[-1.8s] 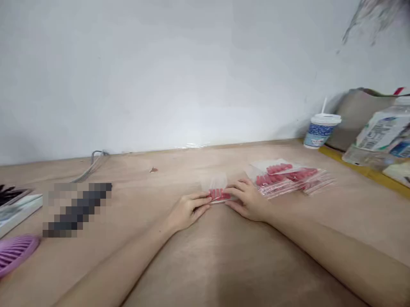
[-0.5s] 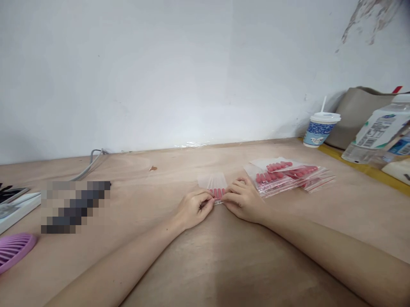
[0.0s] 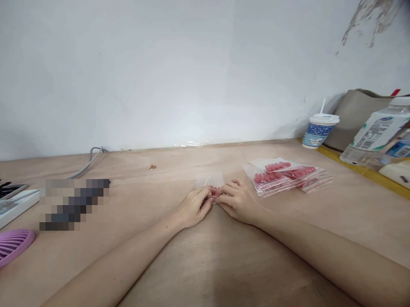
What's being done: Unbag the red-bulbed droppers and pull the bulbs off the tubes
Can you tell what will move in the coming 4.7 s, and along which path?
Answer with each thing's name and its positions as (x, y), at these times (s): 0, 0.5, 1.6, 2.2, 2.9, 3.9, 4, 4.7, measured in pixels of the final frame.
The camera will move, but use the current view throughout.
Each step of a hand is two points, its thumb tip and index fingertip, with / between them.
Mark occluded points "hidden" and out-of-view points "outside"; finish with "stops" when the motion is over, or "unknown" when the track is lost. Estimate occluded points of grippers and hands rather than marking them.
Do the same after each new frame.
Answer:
clear zip bag: (211, 183) (210, 184) (216, 187) (215, 190) (215, 193) (213, 190) stops
bunch of red-bulbed droppers: hidden hidden hidden hidden (218, 193) (224, 183) (229, 181) (229, 186)
left hand: (212, 200)/(213, 204) (213, 200)/(213, 205) (211, 199)/(212, 187) (210, 199)/(209, 179) (211, 201)/(211, 188) (208, 196)/(207, 185) stops
right hand: (219, 199)/(217, 203) (218, 199)/(218, 203) (235, 185)/(231, 183) (230, 195)/(219, 180) unknown

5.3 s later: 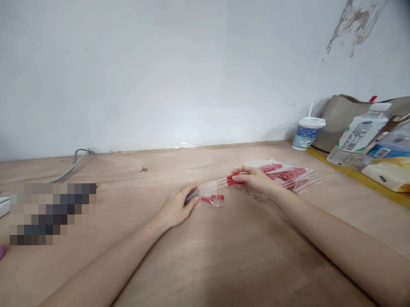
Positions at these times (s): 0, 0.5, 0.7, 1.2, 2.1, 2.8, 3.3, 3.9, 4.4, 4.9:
clear zip bag: (206, 194) (197, 188) (198, 187) (198, 188) (204, 192) (202, 194) (202, 193) (174, 187) (144, 186) (141, 189)
bunch of red-bulbed droppers: (229, 180) (222, 180) (220, 179) (221, 183) hidden hidden hidden (224, 185) (225, 182) (227, 179)
bunch of red-bulbed droppers: (211, 200) (202, 190) (201, 190) (200, 190) (207, 195) (210, 196) (223, 179) (222, 177) (225, 180) (225, 179)
left hand: (198, 197)/(199, 187) (192, 195)/(190, 183) (192, 195)/(191, 183) (192, 195)/(190, 183) (199, 198)/(199, 190) (200, 198)/(200, 190) (194, 201)/(195, 188) (187, 193)/(184, 184) (163, 181)/(154, 178) (205, 196)/(201, 183)
right hand: (231, 177)/(234, 173) (230, 186)/(220, 187) (225, 187)/(216, 183) (222, 188)/(219, 184) (219, 193)/(214, 194) (213, 200)/(215, 194) (223, 182)/(221, 177) (226, 180)/(220, 178) (224, 186)/(222, 178) (221, 182)/(223, 180)

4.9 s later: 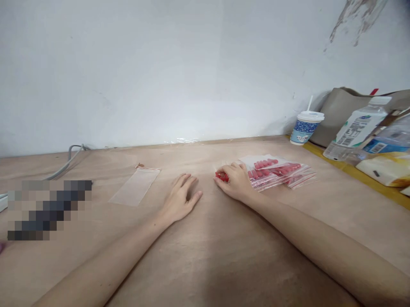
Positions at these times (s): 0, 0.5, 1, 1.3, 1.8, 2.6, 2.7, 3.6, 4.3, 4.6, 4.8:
clear zip bag: (259, 162) (256, 163) (254, 153) (246, 150) (217, 166) (196, 200) (196, 201) (190, 198) (189, 207) stops
bunch of red-bulbed droppers: (221, 176) (231, 176) stops
left hand: (200, 192)/(197, 179) (210, 178)/(212, 175) (220, 180)/(224, 173) (222, 181)/(225, 173) (202, 187)/(204, 182) (194, 203)/(198, 187) (203, 197)/(209, 188) (206, 197)/(214, 205) (197, 190)/(202, 193) (200, 209)/(206, 194) (192, 217)/(195, 193)
right hand: (217, 178)/(218, 176) (267, 172)/(260, 163) (261, 152)/(259, 150) (252, 142)/(255, 142) (233, 168)/(234, 169) (219, 197)/(219, 196) (217, 198)/(217, 196) (214, 200)/(213, 201) (212, 208)/(212, 205) (212, 199)/(210, 202) (207, 203)/(207, 203)

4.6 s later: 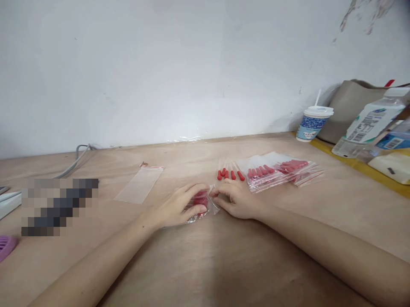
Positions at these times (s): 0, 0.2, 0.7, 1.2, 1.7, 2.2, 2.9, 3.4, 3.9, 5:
bunch of red-bulbed droppers: hidden hidden (202, 201) (202, 200) (204, 199) (217, 191) (225, 155) (211, 174) (206, 174) (210, 176)
left hand: (203, 207)/(209, 192) (196, 215)/(198, 191) (197, 212)/(198, 190) (197, 212)/(200, 192) (197, 210)/(199, 192) (198, 210)/(199, 191) (198, 210)/(199, 194) (198, 210)/(200, 195) (197, 209)/(201, 196) (199, 208)/(200, 190)
right hand: (215, 197)/(213, 200) (210, 201)/(210, 201) (206, 212)/(207, 196) (207, 214)/(206, 198) (205, 207)/(201, 204) (218, 193)/(218, 188) (224, 158)/(224, 156) (209, 179)/(210, 178) (203, 178)/(207, 175) (209, 211)/(207, 204)

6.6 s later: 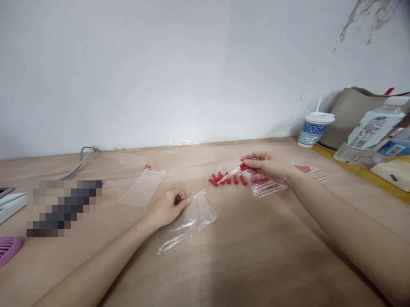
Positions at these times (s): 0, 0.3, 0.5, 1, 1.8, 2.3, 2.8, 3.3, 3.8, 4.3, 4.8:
clear zip bag: (189, 222) (167, 191) (147, 188) (146, 191) (142, 193) stops
clear zip bag: (261, 182) (261, 182) (261, 182) (261, 182) (261, 182) (261, 182) (261, 182) (258, 183) (258, 177) (256, 173) (260, 160)
bunch of red-bulbed droppers: (213, 180) (213, 180) (213, 180) (210, 179) (205, 178) (203, 177) (200, 180) (206, 181) stops
bunch of red-bulbed droppers: (238, 169) (233, 156) (223, 162) (211, 173) (217, 180) (213, 179) (211, 180) (221, 177) stops
left hand: (191, 198)/(185, 202) (160, 176)/(158, 175) (138, 178)/(137, 176) (143, 183)/(140, 183) (210, 180)/(209, 173) (207, 176)/(208, 176) (206, 183)/(206, 179) (210, 185)/(208, 177) (211, 186)/(208, 178) (210, 186)/(206, 176) (210, 185)/(205, 172)
right hand: (242, 162)/(243, 160) (236, 156)/(235, 150) (225, 165)/(218, 161) (211, 178)/(204, 175) (217, 184)/(217, 179) (213, 185)/(211, 183) (210, 185)/(211, 184) (249, 194)/(247, 185) (263, 186)/(267, 188) (267, 184)/(262, 184) (266, 147)/(269, 149)

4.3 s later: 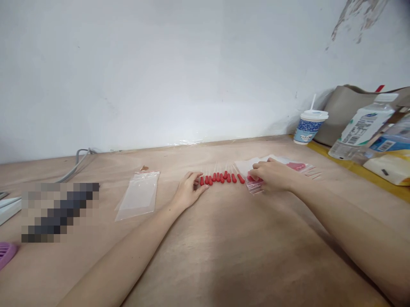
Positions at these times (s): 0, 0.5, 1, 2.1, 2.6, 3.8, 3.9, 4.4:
clear zip bag: (251, 171) (255, 158) (230, 209) (232, 213) (229, 217) (231, 222) (231, 221) (224, 207)
left hand: (207, 186)/(204, 176) (207, 185)/(203, 172) (207, 190)/(220, 203) (217, 213)/(211, 200) (218, 216)/(212, 206) (201, 209)/(204, 207) (201, 209)/(207, 206) (211, 203)/(217, 201)
right hand: (263, 182)/(259, 182) (261, 146)/(265, 148) (223, 200)/(227, 210) (220, 200)/(215, 193) (212, 206)/(211, 209) (217, 201)/(215, 200) (221, 208)/(223, 201) (233, 215)/(229, 207)

